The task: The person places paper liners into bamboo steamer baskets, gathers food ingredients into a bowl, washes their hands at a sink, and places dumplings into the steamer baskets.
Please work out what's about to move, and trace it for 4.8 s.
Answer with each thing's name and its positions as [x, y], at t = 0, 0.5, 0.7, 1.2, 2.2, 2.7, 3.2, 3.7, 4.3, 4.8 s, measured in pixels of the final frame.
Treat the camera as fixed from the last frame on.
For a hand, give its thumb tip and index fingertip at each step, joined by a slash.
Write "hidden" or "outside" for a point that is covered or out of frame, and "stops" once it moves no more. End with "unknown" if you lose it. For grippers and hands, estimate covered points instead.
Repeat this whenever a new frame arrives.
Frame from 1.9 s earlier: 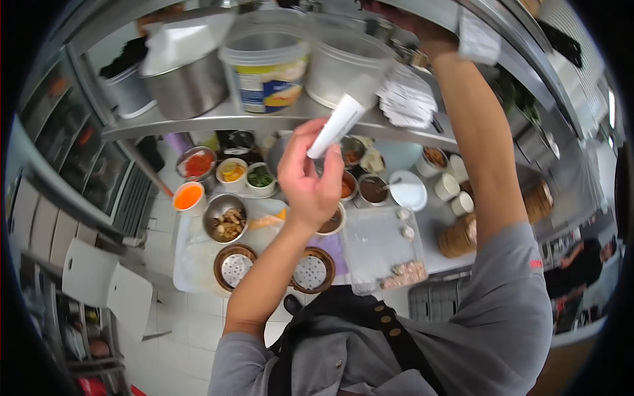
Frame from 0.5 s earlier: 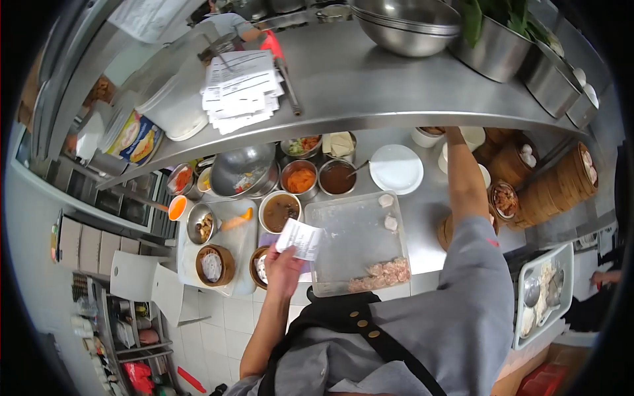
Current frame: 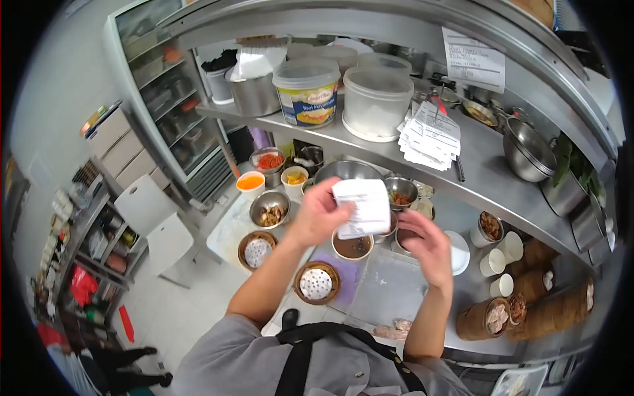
white paper order ticket: [362, 207] [394, 55] [393, 40] hidden hidden hidden hidden hidden hidden hidden
small steel bowl of mushrooms and garlic: [269, 210] [269, 210] [269, 210] [269, 210] [292, 244] [321, 319] [333, 387] outside outside hidden
left hand: [354, 201]/[355, 188] [237, 197]/[240, 188] [239, 206]/[242, 203] [235, 220]/[233, 220] [273, 248]/[276, 247] [310, 308]/[311, 310] [320, 374]/[322, 374] outside outside unknown
right hand: [404, 242]/[410, 211] [398, 63]/[399, 65] [401, 38]/[406, 45] [291, 223]/[293, 213] [307, 252]/[315, 243] [339, 311]/[340, 300] [328, 380]/[336, 375] outside unknown

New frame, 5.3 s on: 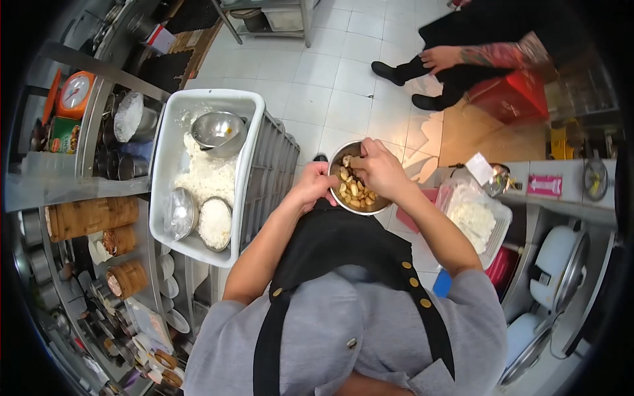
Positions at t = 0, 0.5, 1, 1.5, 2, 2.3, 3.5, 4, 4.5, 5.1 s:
small steel bowl of mushrooms and garlic: [361, 178] [301, 48] [241, 16] outside [155, 35] [128, 50] [104, 51] [108, 54] [125, 36] [125, 42]
handful of dark braised food pieces: hidden hidden hidden hidden hidden hidden hidden [68, 63] [123, 40] hidden
left hand: [338, 178]/[341, 177] [282, 53]/[282, 55] [231, 30]/[231, 30] [196, 8]/[196, 7] [152, 46]/[152, 47] [124, 62]/[125, 63] [105, 55]/[106, 55] [107, 64]/[108, 62] [122, 46]/[123, 46] [123, 53]/[124, 53]
right hand: [363, 168]/[355, 161] [321, 41]/[315, 39] [230, 9]/[225, 10] [193, 1]/[189, 3] [63, 53]/[58, 59] [59, 96]/[52, 114] [69, 89]/[69, 100] [72, 61]/[70, 65] [125, 36]/[119, 47] [55, 79]/[51, 88]

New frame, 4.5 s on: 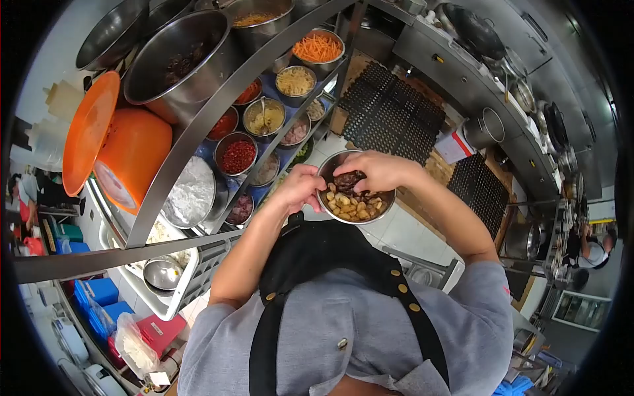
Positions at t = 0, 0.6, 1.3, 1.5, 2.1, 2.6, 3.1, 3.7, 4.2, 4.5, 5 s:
small steel bowl of mushrooms and garlic: [356, 187] [338, 186] [306, 169] [311, 168] [301, 170] [290, 176] [286, 170] [295, 162] [292, 165] [313, 164] [381, 179]
handful of dark braised food pieces: hidden hidden hidden hidden hidden hidden [157, 79] [189, 54] [179, 34] [302, 90] [379, 160]
left hand: [325, 182]/[328, 182] [306, 183]/[308, 182] [274, 172]/[275, 173] [279, 170]/[278, 172] [271, 173]/[272, 174] [255, 180]/[257, 182] [250, 175]/[247, 179] [258, 166]/[255, 169] [256, 165]/[258, 168] [277, 161]/[278, 164] [359, 163]/[362, 165]
right hand: [357, 185]/[337, 169] [187, 34]/[174, 24] [159, 96]/[167, 84] [157, 96]/[155, 86] [171, 94]/[157, 98] [177, 113]/[168, 121] [164, 86]/[154, 84] [174, 57]/[170, 46] [167, 21]/[160, 19] [306, 91]/[296, 80] [392, 167]/[383, 148]

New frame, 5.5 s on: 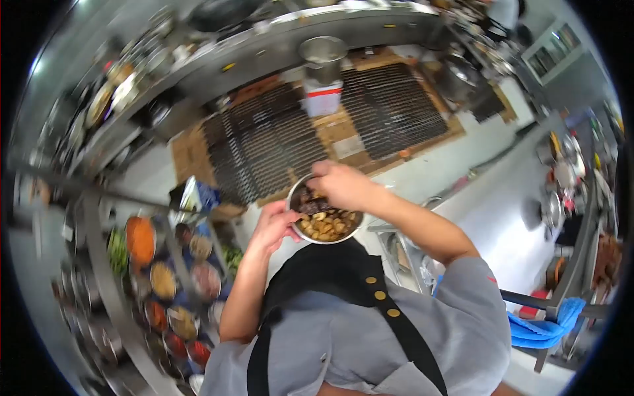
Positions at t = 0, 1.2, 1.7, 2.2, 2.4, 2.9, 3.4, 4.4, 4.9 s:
small steel bowl of mushrooms and garlic: [325, 209] [459, 65] [480, 61] [493, 56] [510, 72] [529, 156] [531, 162] stops
nested steel mixing bowls: hidden [611, 178] [611, 178] [611, 178] [611, 178] [612, 179] [613, 179] [617, 196] hidden
left hand: [298, 210]/[303, 208] [447, 56]/[449, 60] [469, 55]/[470, 57] [481, 51]/[482, 51] [503, 67]/[504, 68] [529, 147]/[527, 147] [615, 154]/[611, 154] [617, 170]/[617, 177] unknown
right hand: [328, 191]/[316, 184] [467, 77]/[469, 73] [506, 113]/[507, 111] [519, 102]/[520, 100] [544, 109]/[547, 110] [563, 149]/[567, 153] [581, 142]/[586, 143] [610, 168]/[614, 171] [616, 180]/[617, 182]

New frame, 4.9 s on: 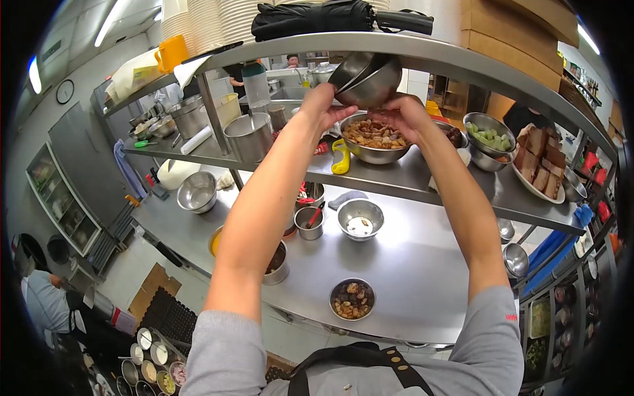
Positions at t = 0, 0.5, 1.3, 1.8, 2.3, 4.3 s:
nested steel mixing bowls: [367, 79] [379, 83] [340, 81] [339, 88] [336, 91] hidden
handful of golden fried cubes: hidden hidden hidden hidden [398, 126] [350, 307]
left hand: [336, 85]/[345, 82] [347, 91]/[357, 90] [320, 95]/[327, 91] [310, 101]/[317, 96] [308, 105]/[312, 99] [326, 163]/[310, 137]
right hand: [383, 103]/[374, 96] [400, 86]/[386, 84] [358, 151]/[358, 143] [373, 142]/[366, 124] [379, 115]/[377, 114] [356, 308]/[350, 304]

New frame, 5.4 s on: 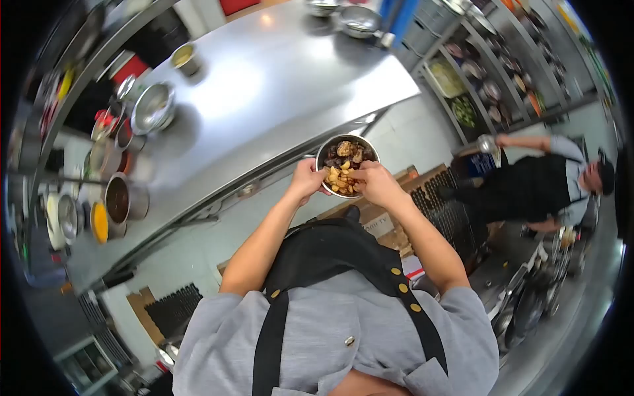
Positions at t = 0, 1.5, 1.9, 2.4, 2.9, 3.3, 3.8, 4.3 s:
small steel bowl of mushrooms and garlic: [347, 165] [461, 53] [440, 21] outside outside outside outside outside
left hand: [327, 169]/[328, 168] [453, 50]/[452, 49] [434, 21]/[434, 20] outside outside outside outside outside
right hand: [359, 180]/[351, 171] [487, 38]/[489, 39] [460, 18]/[458, 17] outside outside outside outside outside

